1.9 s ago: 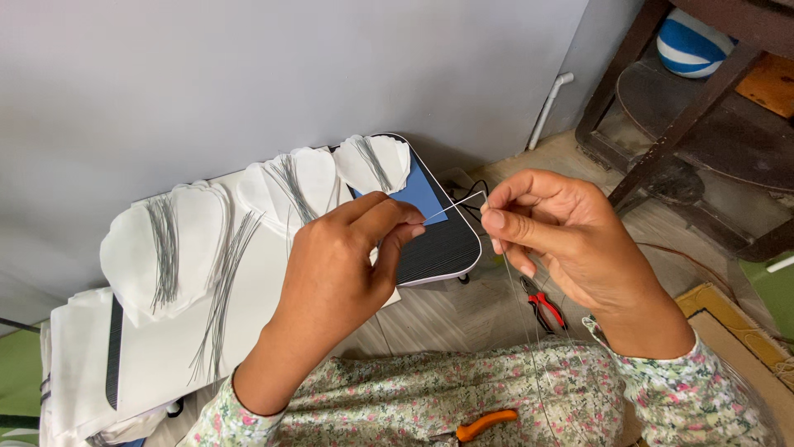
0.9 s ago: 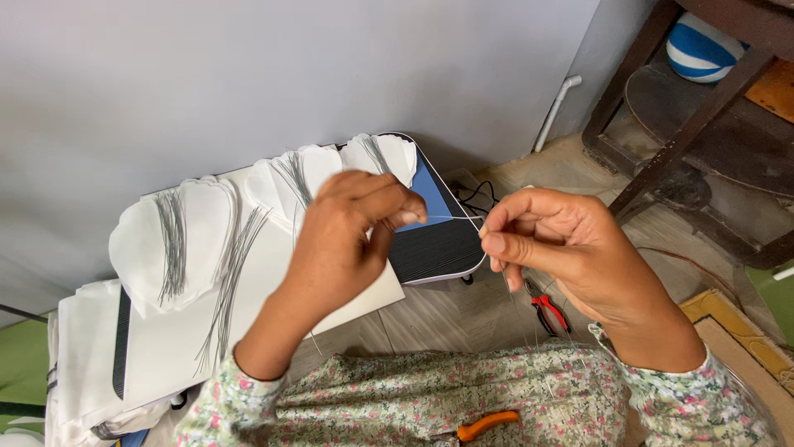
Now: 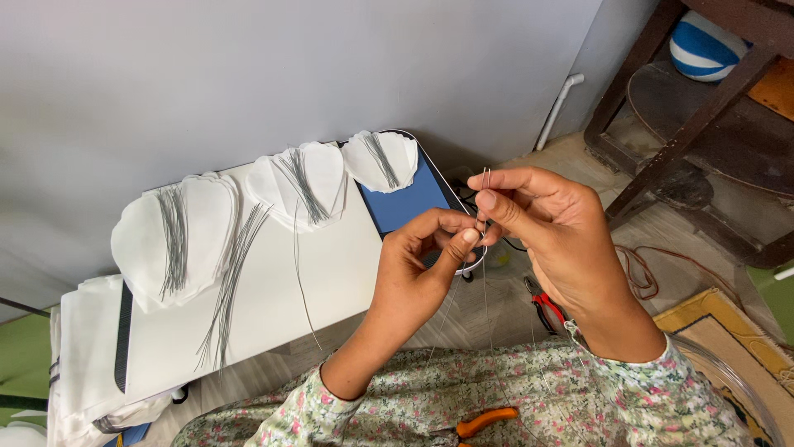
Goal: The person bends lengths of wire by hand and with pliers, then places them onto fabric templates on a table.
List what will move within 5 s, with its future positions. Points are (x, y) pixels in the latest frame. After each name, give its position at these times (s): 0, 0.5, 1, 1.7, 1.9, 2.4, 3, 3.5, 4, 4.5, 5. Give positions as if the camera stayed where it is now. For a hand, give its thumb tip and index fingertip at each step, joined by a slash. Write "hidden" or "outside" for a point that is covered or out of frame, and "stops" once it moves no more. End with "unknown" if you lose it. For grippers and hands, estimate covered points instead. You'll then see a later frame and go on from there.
thin silver wire piece: (485, 255) (480, 257) (477, 257) (477, 253) (477, 250) (474, 244) (427, 244) (395, 236) (354, 200) (349, 192) (362, 207)
long silver wire strand from coil: (480, 214) (478, 218) (476, 218) (476, 223) (475, 227) (474, 219) (415, 221) (416, 269) (396, 243) (405, 248) (412, 250)
left hand: (476, 232)/(480, 232) (477, 232)/(483, 232) (473, 236)/(482, 227) (482, 246)/(491, 233) (484, 260)/(492, 242) (481, 261)/(492, 243) (441, 256)/(453, 248) (402, 240)/(413, 235) (362, 201)/(372, 195) (365, 199)/(375, 191) (348, 189)/(357, 180)
right hand: (482, 200)/(479, 183) (482, 198)/(484, 183) (477, 197)/(484, 181) (474, 183)/(482, 174) (471, 168)/(479, 158) (468, 150)/(475, 142) (368, 154)/(380, 146) (360, 155)/(355, 136) (420, 279)/(410, 260) (431, 275)/(416, 272) (442, 276)/(427, 278)

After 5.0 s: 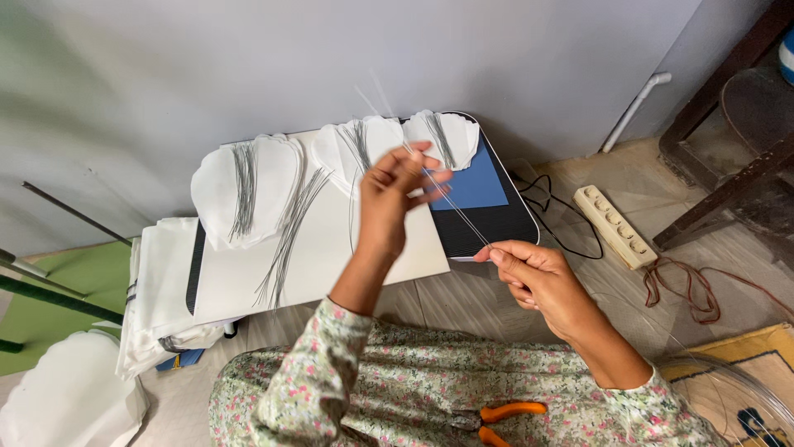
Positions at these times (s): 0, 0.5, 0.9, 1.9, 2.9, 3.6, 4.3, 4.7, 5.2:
orange-handled pliers: (494, 422) (494, 422) (494, 422) (494, 422) (495, 423) (517, 392) (590, 378) (544, 349) (541, 326)
thin silver wire piece: (428, 174) (409, 177) (398, 182) (425, 202) (407, 219) (397, 226) (395, 227) (413, 249) (415, 267)
long silver wire strand from coil: (469, 223) (464, 224) (452, 229) (514, 245) (512, 257) (496, 245) (512, 238) (531, 256) (526, 264)
left hand: (420, 152)/(428, 146) (381, 152)/(389, 142) (370, 157)/(378, 153) (487, 226)/(489, 235) (473, 242)/(487, 248) (456, 234)/(460, 237) (457, 224)/(463, 231) (471, 243)/(479, 248) (478, 263)/(487, 260)
right hand: (496, 252)/(479, 253) (505, 257)/(485, 257) (491, 257)/(477, 260) (551, 264)/(531, 256) outside/(486, 416) (510, 413)/(496, 389) (570, 383)/(570, 340) (538, 365)/(522, 334) (533, 342)/(528, 308)

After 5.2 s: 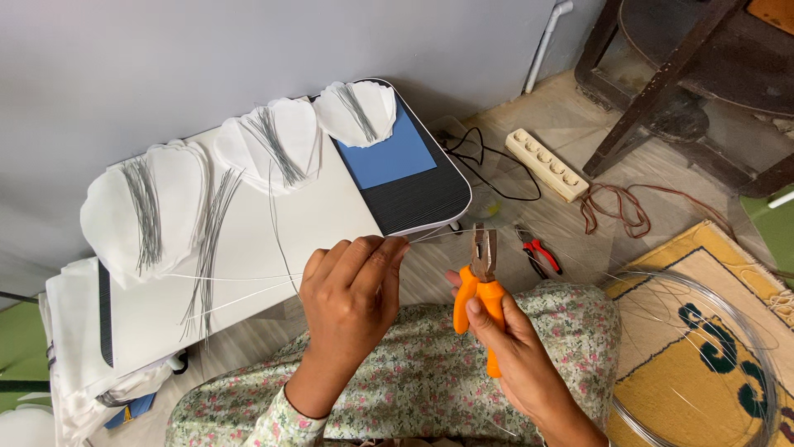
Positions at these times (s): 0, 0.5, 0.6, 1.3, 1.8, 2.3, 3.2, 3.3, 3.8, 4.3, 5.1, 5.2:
orange-handled pliers: (480, 288) (485, 279) (486, 276) (498, 265) (495, 268) (494, 263) (491, 252) (488, 256) (524, 332) (485, 399) stops
thin silver wire piece: (323, 267) (330, 281) (331, 283) (327, 277) (336, 275) (336, 277) (351, 276) (353, 275) (378, 277) (370, 291) (417, 253) (418, 250)
thin silver wire piece: hidden hidden hidden hidden hidden hidden hidden (330, 278) (353, 282) (344, 300) (420, 251) (420, 252)
long silver wire strand from coil: (440, 235) (446, 245) (446, 246) (439, 244) (452, 245) (455, 242) (454, 240) (453, 241) (478, 254) (476, 263) (529, 267) (545, 271)
left hand: (391, 245)/(400, 240) (406, 259)/(413, 250) (408, 263)/(414, 253) (399, 259)/(406, 250) (412, 256)/(412, 248) (413, 258)/(416, 248) (412, 255)/(421, 245) (410, 254)/(420, 245) (435, 258)/(438, 256) (433, 271)/(435, 267) (422, 260)/(425, 250) (421, 258)/(423, 246)
right hand: (474, 307)/(466, 273) (475, 297)/(470, 262) (476, 293)/(469, 259) (476, 285)/(470, 261) (478, 281)/(466, 269) (473, 272)/(468, 273) (467, 258)/(471, 251) (466, 263)/(471, 250) (503, 349)/(502, 344) (520, 316)/(525, 281) (442, 204)/(435, 190) (452, 190)/(444, 174)

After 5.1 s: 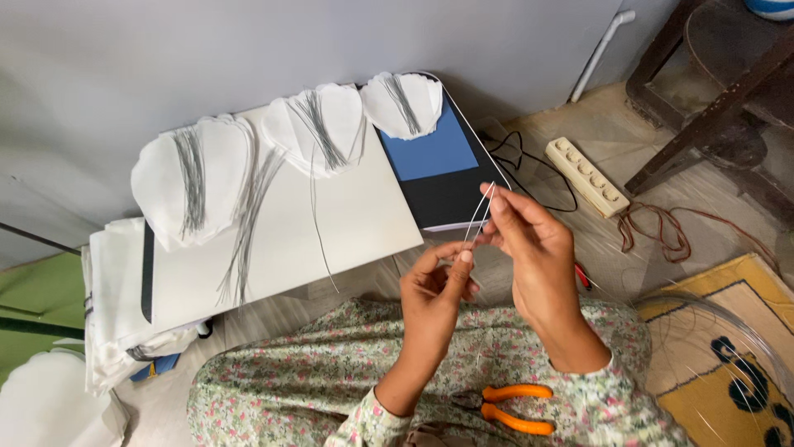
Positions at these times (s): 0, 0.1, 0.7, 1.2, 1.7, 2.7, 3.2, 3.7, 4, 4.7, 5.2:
thin silver wire piece: (464, 248) (465, 245) (555, 226) (620, 212) (563, 201) (492, 231) (517, 192) (558, 244) (577, 239) (555, 199) (546, 197)
thin silver wire piece: (473, 246) (472, 247) (422, 301) (304, 203) (311, 207) (331, 237) stops
long silver wire strand from coil: (583, 276) (601, 282) (613, 262) (621, 250) (576, 256) (572, 272) (508, 173) (484, 186) (508, 156) (559, 165) (550, 163)
left hand: (467, 256)/(471, 246) (466, 254)/(469, 243) (415, 301)/(423, 302) (300, 168)/(300, 169) (306, 171)/(305, 172) (465, 192)/(484, 191) (526, 202)/(538, 194) (410, 158)/(438, 167) (460, 160)/(471, 167) (554, 192)/(556, 182) (543, 190)/(552, 172)
right hand: (498, 202)/(491, 187) (511, 188)/(502, 172) unknown

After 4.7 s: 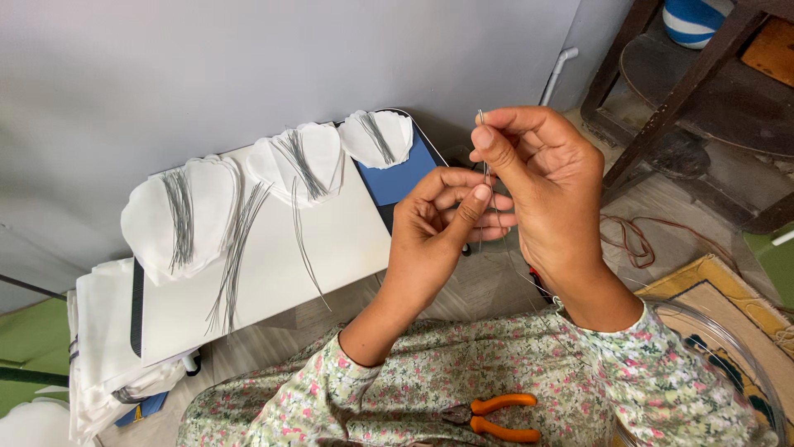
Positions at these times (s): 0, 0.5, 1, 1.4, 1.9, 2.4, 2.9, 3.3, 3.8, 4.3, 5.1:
orange-handled pliers: (488, 416) (488, 416) (488, 416) (488, 416) (488, 416) (488, 416) (488, 416) (488, 416) (482, 414) (529, 327) (495, 282)
thin silver wire piece: (485, 199) (479, 199) (470, 179) (425, 159) (323, 149) (289, 134) (303, 194) (335, 199) (359, 203) (351, 217) (371, 275)
long silver wire strand from coil: (485, 171) (479, 171) (488, 263) (445, 181) (391, 185) (366, 166) (414, 205) (461, 217) (471, 211) (467, 215) (474, 245)
left hand: (484, 193)/(487, 186) (477, 193)/(484, 179) (464, 161)/(469, 152) (395, 123)/(400, 121) (269, 120)/(274, 118) (258, 159)/(256, 152) (389, 205)/(407, 202) (404, 209)/(414, 208) (416, 202)/(425, 203) (418, 215)/(426, 214) (442, 257)/(450, 250)
right hand: (479, 132)/(487, 121) (469, 128)/(482, 119) (473, 114)/(453, 115) (473, 222)/(461, 205) (433, 214)/(426, 212) (400, 185)/(390, 187) (424, 207)/(421, 213) (461, 377)/(470, 370) (502, 446)/(494, 413) (513, 355)/(492, 338) (486, 302)/(468, 289)

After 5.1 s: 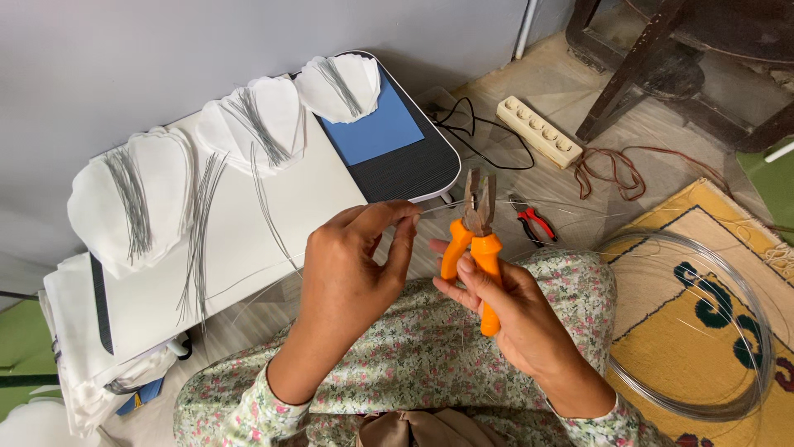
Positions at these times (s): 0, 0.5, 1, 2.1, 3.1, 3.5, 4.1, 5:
orange-handled pliers: (475, 243) (469, 240) (468, 236) (456, 217) (466, 210) (497, 312) (470, 381) (470, 381)
thin silver wire piece: (329, 255) (320, 261) (319, 261) (323, 259) (341, 251) (361, 240) (379, 245) (355, 153)
long silver wire strand from coil: (444, 206) (435, 213) (433, 213) (424, 199) (436, 193) (469, 184) (460, 192) (363, 87)
left hand: (409, 224)/(418, 215) (405, 227)/(415, 219) (406, 228)/(415, 221) (393, 220)/(405, 210) (411, 213)/(420, 203) (414, 210)/(420, 212) (427, 214)/(431, 213) (353, 140)/(357, 131)
right hand: (466, 266)/(446, 254) (456, 262)/(439, 241) (453, 262)/(437, 249) (435, 233)/(430, 244) (444, 228)/(438, 221) (496, 334)/(492, 315) (512, 201)/(529, 154) (366, 103)/(348, 93)

